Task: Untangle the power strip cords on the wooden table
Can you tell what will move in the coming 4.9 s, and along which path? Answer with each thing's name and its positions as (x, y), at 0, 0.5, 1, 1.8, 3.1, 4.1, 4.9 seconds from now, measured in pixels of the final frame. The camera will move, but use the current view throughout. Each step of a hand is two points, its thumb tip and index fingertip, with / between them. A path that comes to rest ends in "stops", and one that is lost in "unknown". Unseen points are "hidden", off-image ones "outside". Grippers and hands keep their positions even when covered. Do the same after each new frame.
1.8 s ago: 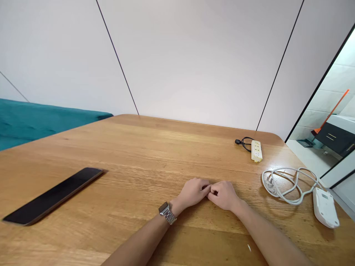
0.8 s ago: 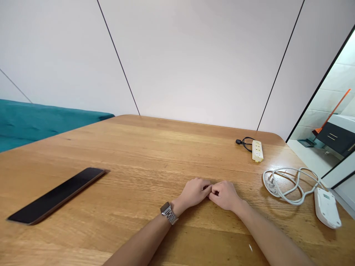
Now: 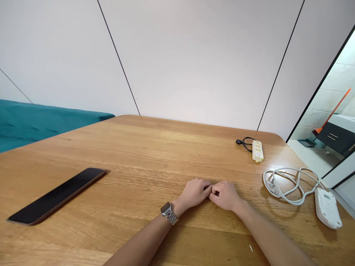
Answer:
white power strip with grey-white cord: (327, 208) (327, 208) (327, 208) (332, 211) (267, 171) (233, 170) (231, 172)
cream power strip with black cord: (257, 151) (257, 151) (257, 151) (257, 151) (257, 151) (269, 153) (270, 150)
left hand: (211, 186)/(208, 195) (211, 186)/(208, 195) (213, 187)/(206, 195) (214, 188)/(207, 196) (207, 174)/(207, 190) (210, 173)/(207, 189) (211, 174)/(208, 189)
right hand: (212, 194)/(214, 201) (212, 195)/(215, 201) (260, 196)/(257, 195) (285, 183)/(285, 175) (240, 150)/(245, 143) (249, 140)/(254, 139) (241, 148)/(242, 146)

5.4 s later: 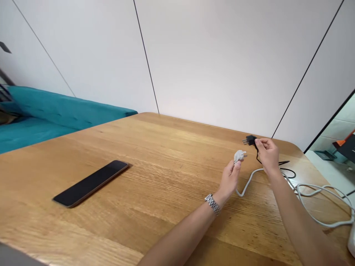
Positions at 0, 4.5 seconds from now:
white power strip with grey-white cord: (302, 194) outside
cream power strip with black cord: (286, 177) (306, 197)
left hand: (241, 160)/(244, 159) (156, 156)/(139, 170)
right hand: (257, 139)/(258, 143) (232, 189)/(237, 163)

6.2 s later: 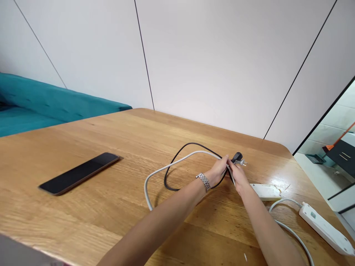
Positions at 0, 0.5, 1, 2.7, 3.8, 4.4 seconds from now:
white power strip with grey-white cord: (325, 229) (312, 226) (313, 228) (310, 226) (281, 198) (158, 123)
cream power strip with black cord: (265, 192) (249, 182) (260, 192) (258, 192) (238, 175) (162, 136)
left hand: (228, 156)/(231, 163) (208, 141)/(216, 148) (197, 134)/(212, 143) (222, 188)/(223, 171) (268, 199)/(276, 195) (212, 169)/(213, 160)
right hand: (227, 159)/(225, 163) (268, 150)/(267, 158) (222, 178)/(222, 181) (212, 191)/(206, 179) (336, 206)/(316, 202) (301, 196)/(292, 199)

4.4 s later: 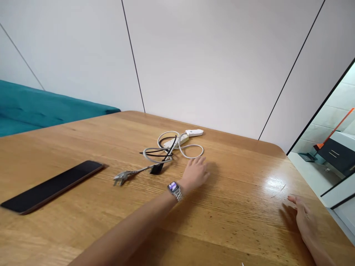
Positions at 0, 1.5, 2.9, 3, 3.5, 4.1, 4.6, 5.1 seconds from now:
left hand: (207, 173)/(208, 164) (208, 153)/(205, 147) (197, 185)/(193, 173) (197, 185)/(193, 173) (199, 182)/(195, 174) (199, 187)/(197, 173) unknown
right hand: (296, 196)/(288, 199) (277, 198)/(279, 212) (265, 191)/(270, 205) (264, 191)/(269, 205) (264, 189)/(268, 203) (254, 189)/(258, 203) stops

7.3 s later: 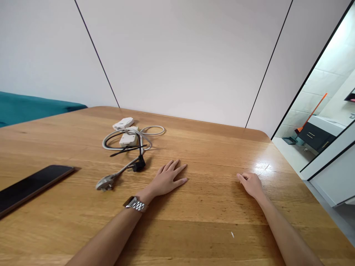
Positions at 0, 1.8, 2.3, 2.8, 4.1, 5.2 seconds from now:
white power strip with grey-white cord: (124, 123) (124, 123) (124, 123) (124, 123) (136, 131) (153, 137)
cream power strip with black cord: (129, 137) (129, 137) (129, 137) (129, 137) (158, 140) (170, 148)
right hand: (238, 174)/(244, 185) (239, 173)/(243, 183) (239, 172)/(244, 184) (239, 172)/(244, 183) (225, 181)/(222, 178) (203, 180)/(200, 184)

